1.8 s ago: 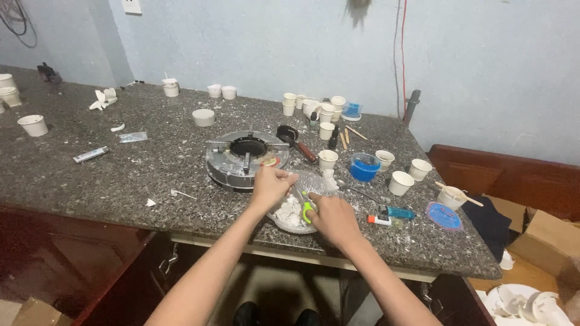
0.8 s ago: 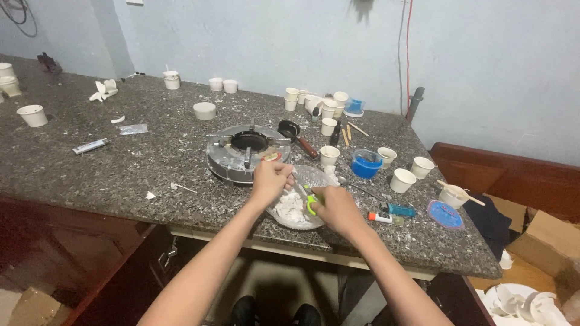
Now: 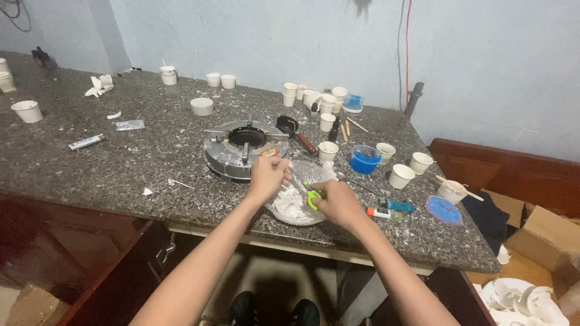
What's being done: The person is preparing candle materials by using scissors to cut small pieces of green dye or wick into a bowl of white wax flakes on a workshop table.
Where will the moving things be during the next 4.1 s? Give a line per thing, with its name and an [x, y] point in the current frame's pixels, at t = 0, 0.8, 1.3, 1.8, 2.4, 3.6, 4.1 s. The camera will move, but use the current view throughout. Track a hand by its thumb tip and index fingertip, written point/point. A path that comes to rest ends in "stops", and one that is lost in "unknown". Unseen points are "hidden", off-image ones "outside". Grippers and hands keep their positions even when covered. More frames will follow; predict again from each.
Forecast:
green-handled scissors: [310, 193] [313, 190] [314, 189] [314, 189] [321, 197] [312, 203] [317, 204]
small white wax piece: [290, 165] [293, 160] [294, 160] [296, 163] [298, 172] [293, 177] [288, 177]
left hand: [288, 164]/[291, 166] [289, 161]/[292, 164] [293, 164]/[295, 164] [293, 165]/[296, 166] [296, 174]/[297, 176] [293, 185]/[292, 183] [287, 183]/[284, 181]
right hand: [311, 204]/[309, 192] [312, 202]/[310, 190] [313, 200]/[312, 189] [310, 200]/[310, 188] [323, 206]/[321, 193] [312, 216]/[314, 202] [317, 217]/[315, 203]

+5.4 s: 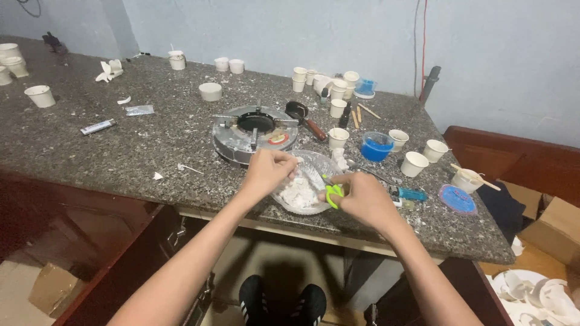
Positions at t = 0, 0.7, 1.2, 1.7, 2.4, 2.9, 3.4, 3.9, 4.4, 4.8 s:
green-handled scissors: [329, 187] [324, 188] [328, 188] [322, 188] [322, 190] [320, 191] [317, 190] [317, 188] [320, 189] [322, 190]
right hand: [330, 196]/[328, 183] [326, 200]/[324, 185] [328, 199]/[326, 187] [324, 199]/[324, 187] [325, 202]/[322, 187] [319, 204]/[320, 188] [320, 198]/[323, 184] [318, 198]/[321, 184] [322, 202]/[321, 187] [324, 201]/[323, 189]

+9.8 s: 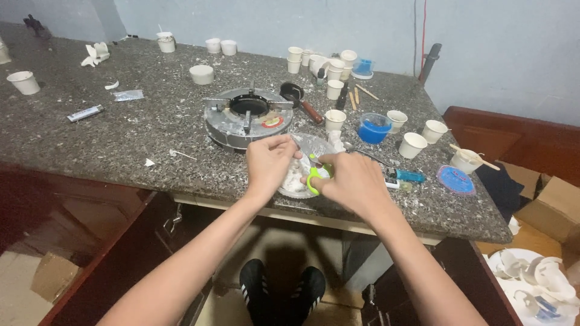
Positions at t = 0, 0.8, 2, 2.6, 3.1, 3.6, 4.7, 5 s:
right hand: [312, 178]/[322, 163] [312, 181]/[321, 165] [309, 182]/[312, 175] [309, 180]/[310, 174] [312, 183]/[319, 166] [313, 186]/[318, 169] stops

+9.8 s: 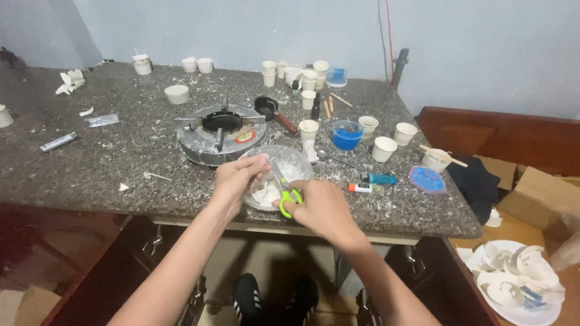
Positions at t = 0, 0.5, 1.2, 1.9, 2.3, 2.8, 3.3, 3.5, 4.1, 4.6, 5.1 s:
green-handled scissors: [285, 190] [287, 190] [288, 191] [315, 180] [321, 182] [312, 182] [296, 184] [297, 183] [293, 185] [300, 180] [289, 188]
left hand: [266, 160]/[262, 156] [268, 159]/[266, 156] [271, 164]/[270, 160] [258, 175]/[258, 174] [259, 182]/[258, 181] [260, 171]/[262, 173] [269, 159]/[270, 159] [268, 158]/[271, 159] [264, 153]/[273, 166] [256, 148]/[270, 151] [266, 154]/[276, 157]
right hand: [286, 207]/[288, 193] [288, 205]/[292, 188] [295, 203]/[299, 196] [317, 191]/[319, 180] [329, 196]/[325, 178] [313, 197]/[318, 181] [300, 201]/[297, 183] [303, 197]/[300, 181] [299, 201]/[297, 183] [302, 194]/[303, 176] [293, 201]/[294, 184]

